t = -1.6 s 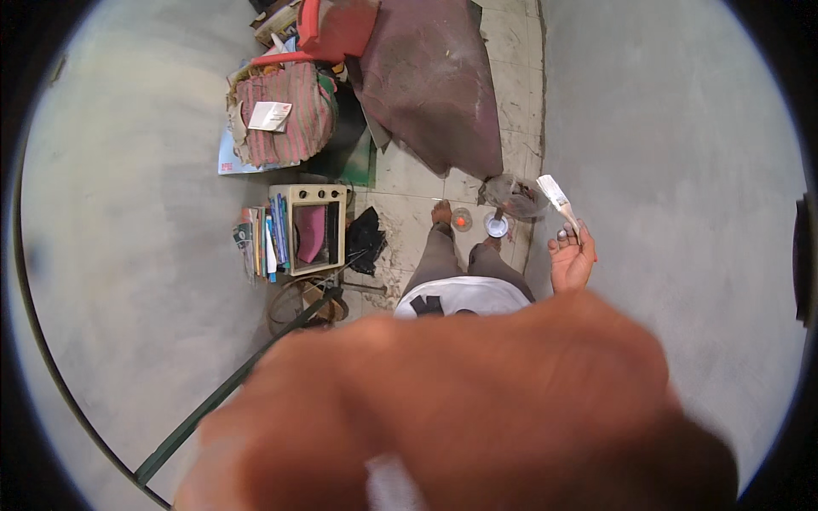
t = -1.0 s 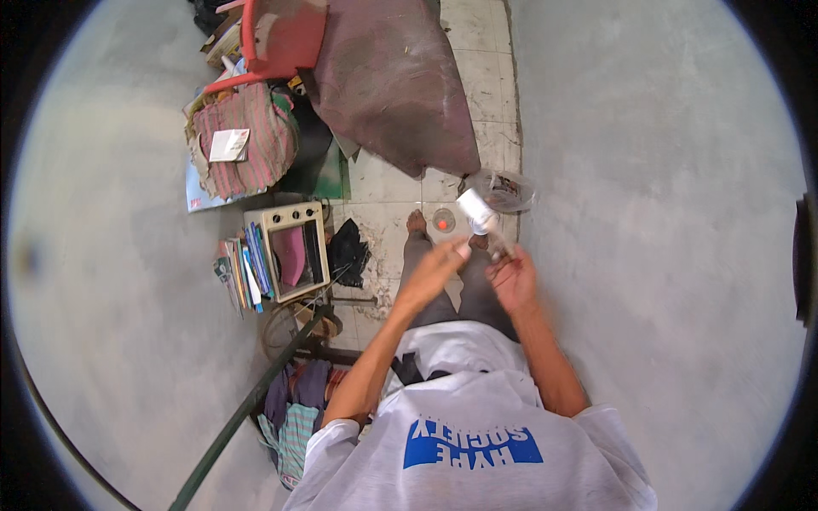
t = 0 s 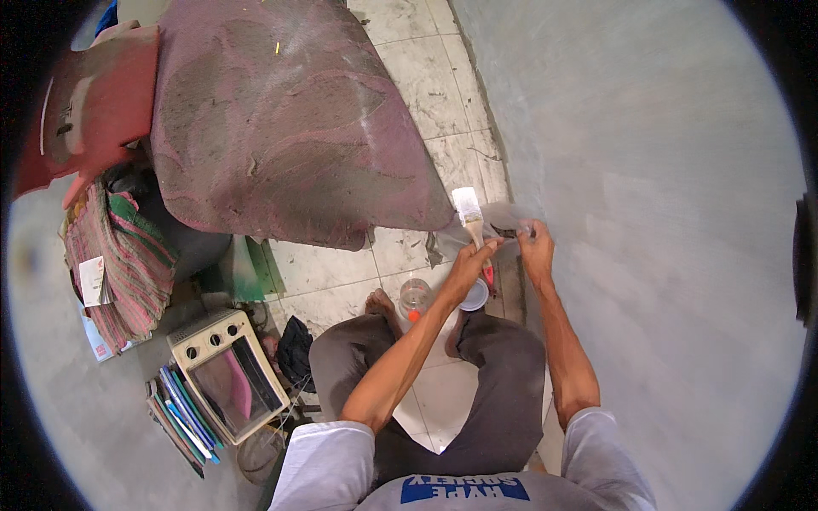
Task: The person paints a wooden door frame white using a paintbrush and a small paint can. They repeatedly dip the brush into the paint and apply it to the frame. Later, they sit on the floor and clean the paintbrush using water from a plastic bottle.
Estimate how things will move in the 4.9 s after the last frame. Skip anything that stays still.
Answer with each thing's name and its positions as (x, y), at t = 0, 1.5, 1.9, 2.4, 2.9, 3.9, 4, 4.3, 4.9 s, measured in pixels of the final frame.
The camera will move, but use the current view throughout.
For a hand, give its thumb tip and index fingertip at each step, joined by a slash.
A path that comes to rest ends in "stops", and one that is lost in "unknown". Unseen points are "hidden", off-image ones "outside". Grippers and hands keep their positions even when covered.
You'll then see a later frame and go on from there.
paintbrush with red-tipped handle: (474, 226) (440, 225) (441, 248) (423, 253) (366, 261) (405, 292) (405, 292) (398, 286) (374, 274)
clear plastic bag: (502, 230) hidden hidden (455, 187) (455, 187) (455, 187) (455, 187) (455, 187) (457, 167)
small can of white paint: (473, 295) (469, 290) (469, 273) (465, 253) stops
wooden stirring stick: (466, 286) (466, 286) (466, 286) (466, 286) (466, 250) (477, 259) (477, 259) (485, 245) (487, 243)
orange bottle cap: (414, 316) (414, 316) (414, 316) (414, 316) (414, 316) (419, 319) (418, 319) (417, 312) (405, 297)
left hand: (492, 245)/(501, 242) (450, 216)/(465, 197) (450, 243)/(468, 222) (423, 245)/(440, 224) (393, 266)/(401, 248) (414, 309)/(421, 303) (415, 309)/(421, 304) (410, 303)/(417, 299) (392, 289)/(400, 282)
right hand: (521, 230)/(523, 223) (467, 307)/(488, 283) (466, 288)/(482, 270) (469, 273)/(468, 263) (463, 234)/(469, 221) (481, 252)/(485, 249) (481, 251)/(486, 248) (494, 239)/(505, 242) (485, 141)/(487, 129)

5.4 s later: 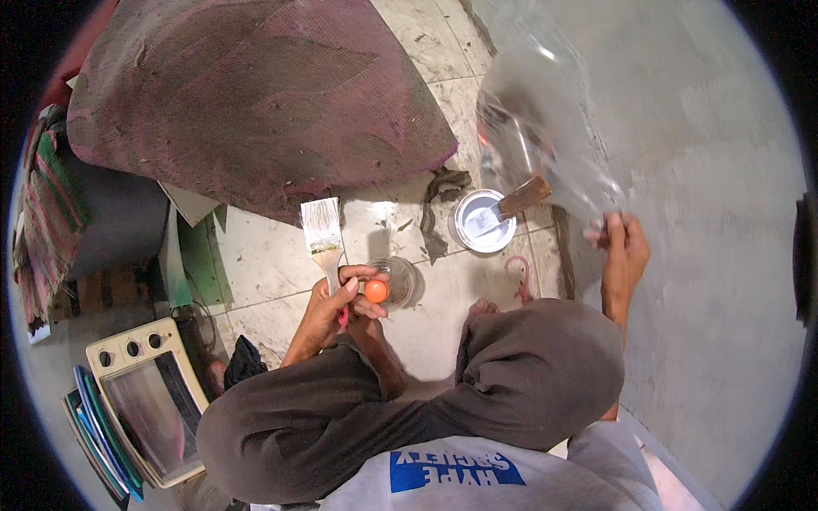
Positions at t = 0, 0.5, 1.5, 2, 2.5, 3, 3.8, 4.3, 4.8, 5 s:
paintbrush with red-tipped handle: (327, 255) (333, 254) (336, 244) (333, 253) (328, 239) (345, 241) (348, 242) (348, 244) (346, 248) (341, 247)
clear plastic bag: (530, 128) (552, 270) hidden hidden hidden hidden hidden hidden hidden hidden
clear plastic bottle: (394, 282) (389, 283) (389, 263) (385, 246) (381, 244) (381, 247) (390, 246) (394, 245) stops
orange bottle cap: (376, 291) (377, 294) (381, 274) (379, 250) (378, 250) (383, 248) (390, 246) (430, 309) stops
left hand: (353, 279)/(373, 273) (356, 280)/(378, 280) (361, 270)/(384, 270) (360, 261)/(373, 244) (360, 251)/(369, 232) (369, 251)/(373, 232) (373, 254)/(373, 231) (372, 254)/(373, 232) (368, 257)/(369, 234) (365, 254)/(367, 233)
right hand: (615, 214)/(606, 220) (608, 388)/(600, 395) (550, 404)/(549, 408) (505, 312)/(505, 311) (376, 271)/(373, 237) (383, 267)/(379, 241) (389, 266)/(379, 242) (434, 316)/(421, 302) (425, 299)/(426, 257) (399, 275)/(414, 221)

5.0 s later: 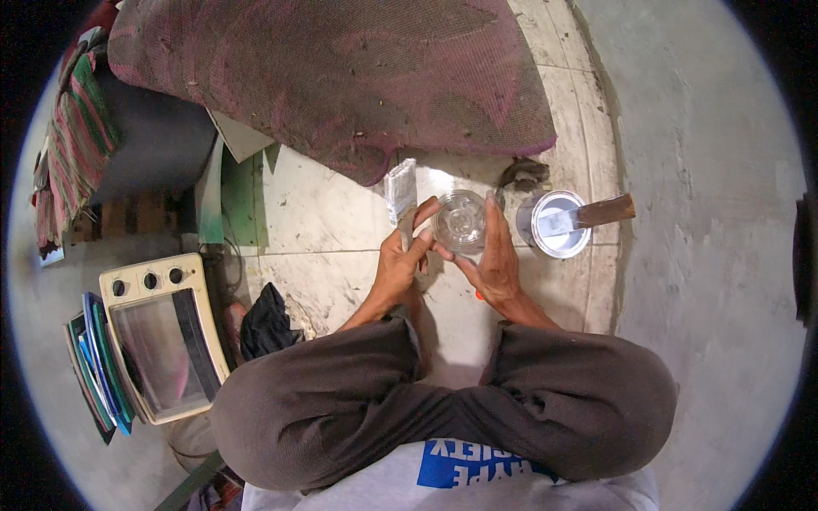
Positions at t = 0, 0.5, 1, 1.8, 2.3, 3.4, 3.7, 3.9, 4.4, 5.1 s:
paintbrush with red-tipped handle: (404, 215) (403, 235) (409, 232) (410, 231) (411, 229) (411, 229) (411, 229) (412, 231) (407, 233) (372, 220)
clear plastic bottle: (461, 222) (505, 273) (580, 294) (585, 284) (585, 280) (587, 276) (587, 281) (588, 282) (536, 283) (446, 217)
left hand: (430, 229)/(433, 206) (435, 252)/(451, 240) (434, 245)/(448, 235) (437, 246)/(449, 236) (435, 245)/(450, 235) (436, 244)/(449, 234) (436, 245)/(449, 235) (437, 245)/(450, 235) (432, 246)/(444, 235) (406, 229)/(407, 212)
right hand: (455, 256)/(488, 204) (491, 311)/(531, 237) (560, 320)/(603, 261) (573, 316)/(607, 261) (576, 316)/(609, 259) (579, 312)/(613, 256) (578, 313)/(612, 260) (575, 315)/(610, 260) (519, 321)/(550, 247) (472, 291)/(477, 257)

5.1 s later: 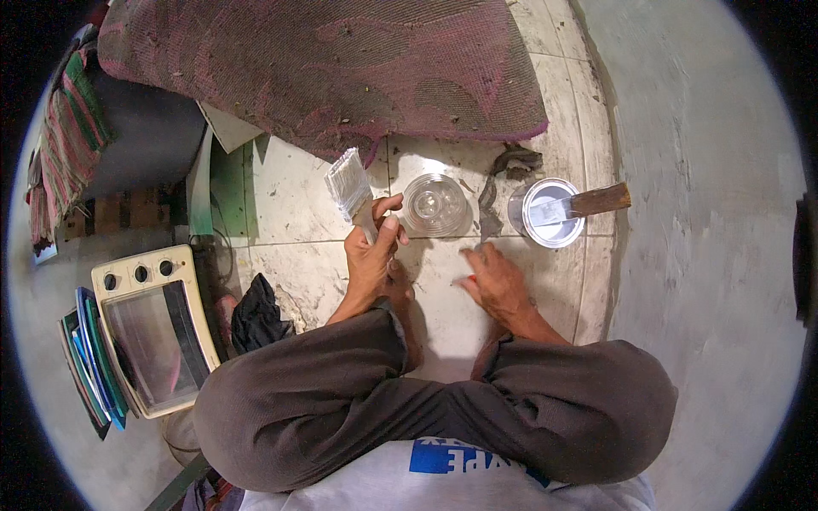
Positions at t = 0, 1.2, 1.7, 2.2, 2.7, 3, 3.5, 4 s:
paintbrush with red-tipped handle: (359, 208) (381, 192) (383, 191) (383, 192) (383, 195) (384, 198) (381, 198) (289, 205)
orange bottle cap: (470, 280) (429, 207) stops
left hand: (393, 217)/(395, 201) (420, 206)/(418, 183) (422, 207)/(419, 188) (421, 206)/(419, 187) (419, 207)/(417, 186) (419, 207)/(417, 189) (414, 211)/(408, 186) (333, 208)/(330, 181)
right hand: (463, 281)/(468, 247) (438, 223)/(418, 194) (441, 216)/(422, 205) (431, 226)/(423, 199) (430, 225)/(433, 193) (429, 226)/(429, 194) (565, 242)/(571, 225) (577, 215)/(579, 202)

